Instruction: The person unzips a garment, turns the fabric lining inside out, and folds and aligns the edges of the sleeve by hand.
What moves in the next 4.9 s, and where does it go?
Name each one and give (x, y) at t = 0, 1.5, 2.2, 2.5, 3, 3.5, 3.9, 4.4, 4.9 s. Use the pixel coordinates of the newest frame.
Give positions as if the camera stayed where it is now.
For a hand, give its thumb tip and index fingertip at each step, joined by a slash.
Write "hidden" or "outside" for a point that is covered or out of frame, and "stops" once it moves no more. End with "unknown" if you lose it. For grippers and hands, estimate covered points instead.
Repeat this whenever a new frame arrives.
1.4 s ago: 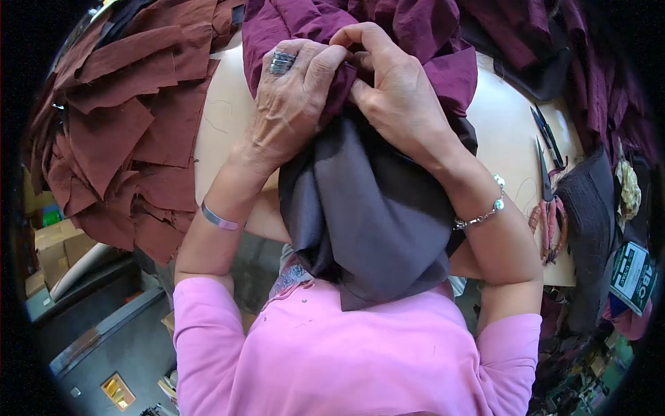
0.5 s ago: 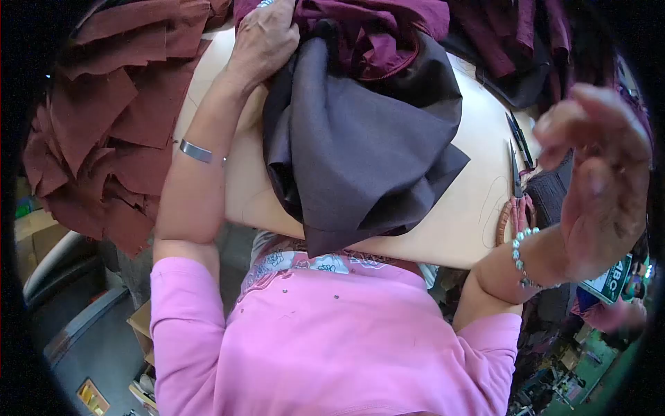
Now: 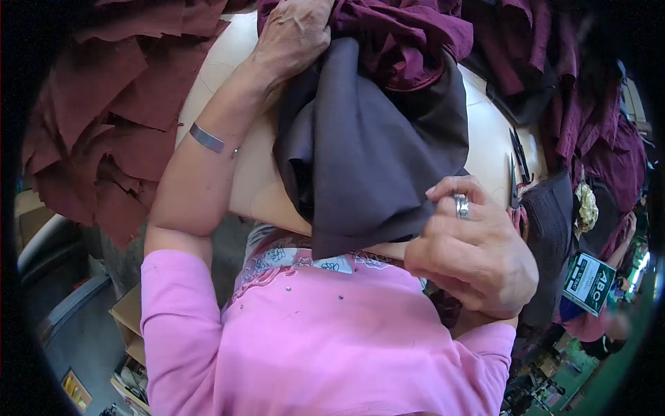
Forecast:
maroon garment with dark lining: (369, 109) (398, 101) (415, 88) (403, 81) (417, 77) (428, 90) (426, 83) stops
left hand: (315, 17)/outside (329, 21)/(344, 4) (337, 10)/outside (356, 17)/outside outside (346, 10)/outside (333, 2)/outside (307, 3)/outside outside
right hand: (416, 254)/(407, 237) (467, 123)/(472, 101) (392, 152)/(384, 120) (381, 97)/(371, 74) (459, 66)/(448, 32) (485, 107)/(482, 57) (482, 76)/(479, 36) (483, 92)/(481, 48) (473, 84)/(467, 43)

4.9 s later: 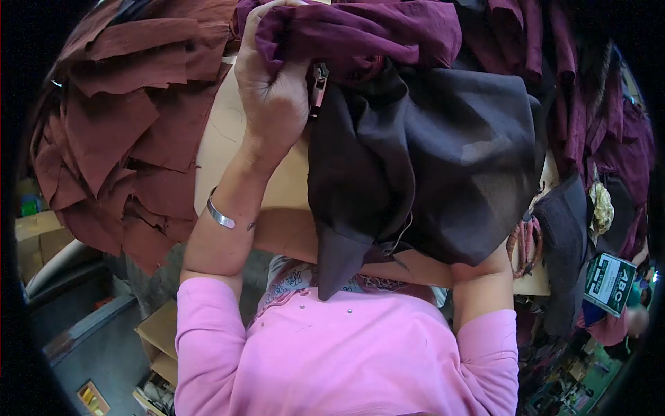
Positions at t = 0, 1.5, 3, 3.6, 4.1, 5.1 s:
maroon garment with dark lining: (405, 120) (414, 127) (416, 134) (421, 143) (434, 131) (358, 105)
left hand: (308, 38)/(296, 13) (269, 35)/(272, 10) (334, 44)/(326, 9) (322, 35)/(341, 42) (282, 6)/(289, 23) outside
right hand: (451, 115)/(444, 70) (419, 111)/(407, 71) (461, 141)/(449, 99) unknown

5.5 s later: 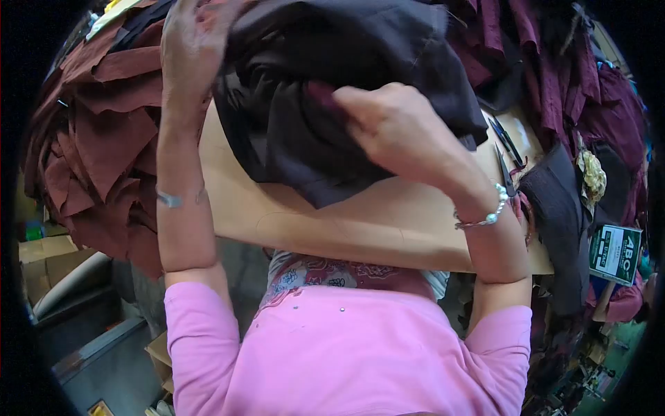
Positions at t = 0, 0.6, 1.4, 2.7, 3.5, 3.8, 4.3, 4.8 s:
maroon garment with dark lining: (332, 88) (323, 93) (430, 130) (298, 191) (290, 197) (292, 146) (273, 138) (272, 147)
left hand: (258, 16)/outside (224, 20)/(212, 20) (272, 42)/(278, 33) (300, 238)/(311, 144) (393, 192)/(386, 179) (384, 171)/(377, 164) (369, 155)/(379, 144) (362, 167)/(369, 147)
right hand: (349, 124)/(341, 119) (455, 130)/(454, 113) (484, 64)/(470, 38) (393, 163)/(390, 156) (406, 180)/(408, 168) (436, 145)/(437, 124) (442, 100)/(441, 97) (450, 104)/(447, 87)

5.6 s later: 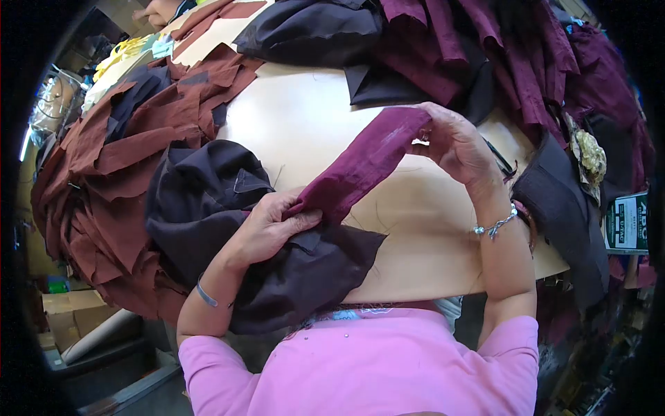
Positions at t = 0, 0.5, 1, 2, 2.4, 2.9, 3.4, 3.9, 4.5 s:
maroon garment with dark lining: (270, 244) (241, 229) (233, 238) (252, 227) (249, 228) (240, 239) (252, 232) (263, 228) (269, 227)
left hand: (320, 217)/(329, 194) (308, 232)/(343, 218) (323, 239)/(359, 226) (321, 223)/(350, 200) (319, 222)/(349, 203) (327, 238)/(360, 221) (321, 232)/(350, 211) (328, 237)/(361, 212) (326, 237)/(363, 211)
right hand: (430, 104)/(410, 108) (427, 175)/(395, 153) (415, 188)/(403, 174) (383, 187)/(381, 181) (437, 108)/(413, 105) (380, 194)/(368, 191) (385, 181)/(373, 176) (366, 183)/(364, 176) (376, 199)/(378, 201)

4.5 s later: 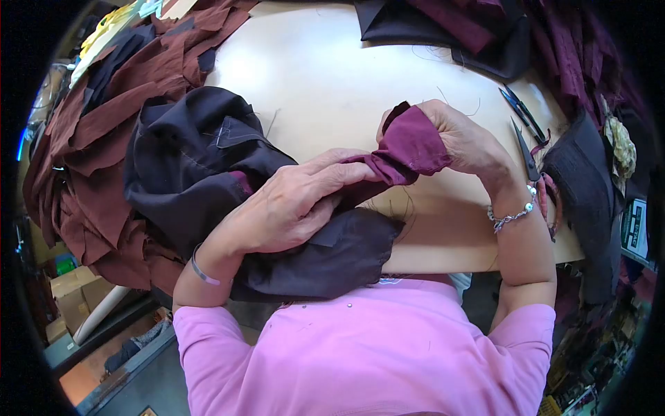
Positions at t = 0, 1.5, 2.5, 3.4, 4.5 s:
maroon garment with dark lining: (255, 187) (256, 184) (255, 184) (257, 184) (266, 180)
left hand: (328, 198)/(377, 168) (325, 196)/(355, 151) (326, 206)/(332, 198) (326, 194)/(349, 159) (302, 212)/(337, 184)
right hand: (393, 152)/(396, 154) (393, 152)/(375, 136) (394, 136)/(372, 116) (382, 162)/(370, 144) (393, 150)/(379, 100)

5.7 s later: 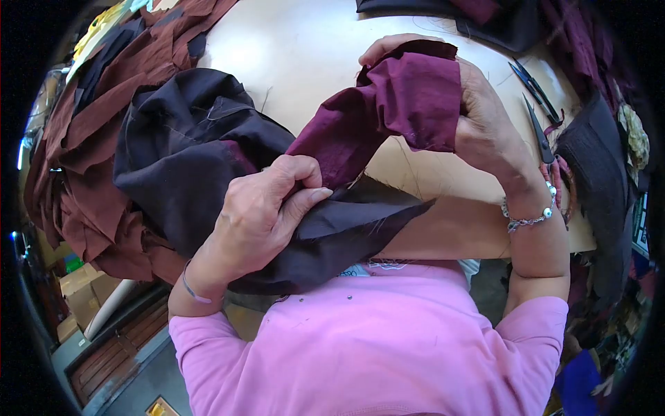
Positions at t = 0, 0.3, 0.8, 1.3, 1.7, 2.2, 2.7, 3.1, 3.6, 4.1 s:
maroon garment with dark lining: (255, 166) (274, 183) (283, 176) (285, 178) (278, 178) (287, 178) (303, 185) (333, 175) (294, 160) (287, 188)
left hand: (315, 193)/(314, 177) (312, 167)/(306, 109) (331, 171)/(322, 89) (333, 175)/(327, 95) (326, 176)/(319, 98) (332, 189)/(314, 101) (311, 173)/(295, 166) (355, 200)/(382, 154) (301, 185)/(303, 179) (282, 245)/(288, 226)
right hand: (396, 109)/(377, 72) (392, 104)/(369, 63) (389, 128)/(370, 65) (386, 128)/(375, 74) (378, 140)/(357, 97) (403, 81)/(392, 24) (467, 57)/(455, 26) (465, 71)/(455, 43) (517, 25)/(508, 9) (487, 20)/(470, 7)

